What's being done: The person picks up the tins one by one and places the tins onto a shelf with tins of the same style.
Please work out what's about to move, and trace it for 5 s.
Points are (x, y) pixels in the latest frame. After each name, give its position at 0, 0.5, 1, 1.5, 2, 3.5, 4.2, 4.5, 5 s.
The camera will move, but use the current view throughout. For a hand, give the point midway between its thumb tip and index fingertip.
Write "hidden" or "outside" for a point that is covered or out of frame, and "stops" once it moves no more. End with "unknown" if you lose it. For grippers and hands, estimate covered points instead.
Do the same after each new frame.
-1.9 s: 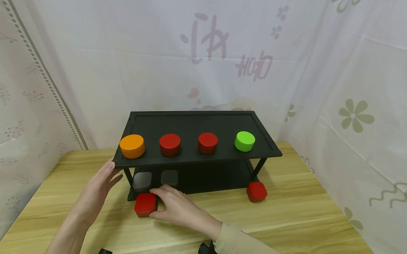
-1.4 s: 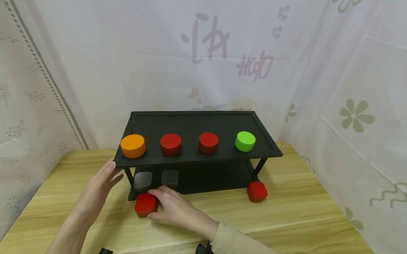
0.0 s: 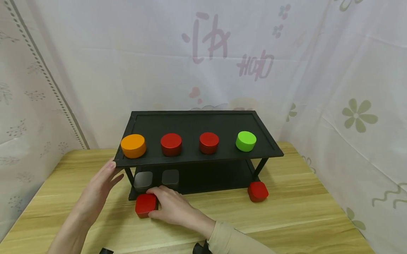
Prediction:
red square tin: (146, 205) (147, 207) (151, 208) (160, 207) (169, 205) (193, 188) (200, 181) (203, 178) (204, 176)
right hand: (141, 205) (142, 207) (146, 208) (154, 208) (164, 205) (189, 189) (196, 181) (199, 178) (201, 176)

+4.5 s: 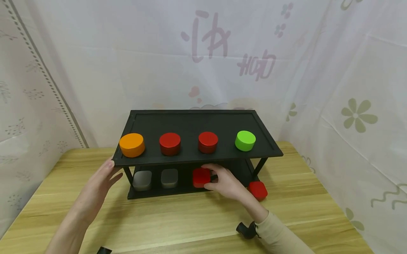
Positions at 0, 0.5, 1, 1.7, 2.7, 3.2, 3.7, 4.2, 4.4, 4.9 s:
right hand: (198, 178) (200, 176) (201, 174) (200, 175) (203, 173) (206, 174) (213, 176) (223, 175) (226, 176) (232, 176)

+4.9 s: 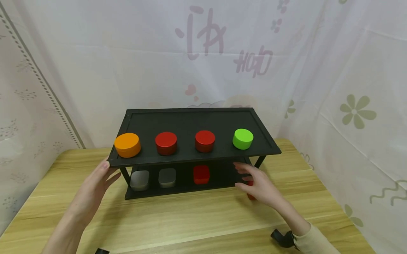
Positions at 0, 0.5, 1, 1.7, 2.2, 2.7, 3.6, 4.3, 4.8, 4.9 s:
right hand: (230, 175) (235, 176) (242, 178) (249, 180) (250, 183) (251, 188) (252, 189) (251, 189) (251, 186) (250, 185)

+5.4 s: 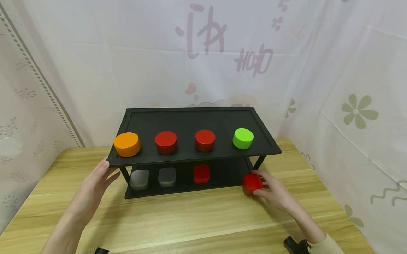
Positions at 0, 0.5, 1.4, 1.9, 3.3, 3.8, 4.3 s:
red square tin: (252, 183) (249, 180) (244, 175) (242, 173) (238, 171) stops
right hand: (248, 182) (244, 179) (238, 174) (236, 172) (233, 169) stops

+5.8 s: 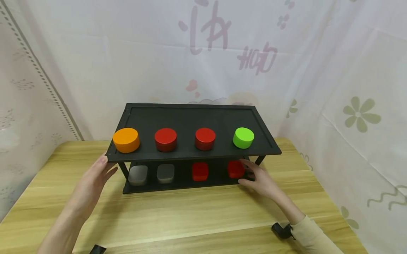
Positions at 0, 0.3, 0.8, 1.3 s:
left hand: (106, 153) (105, 155) (104, 162) (107, 169)

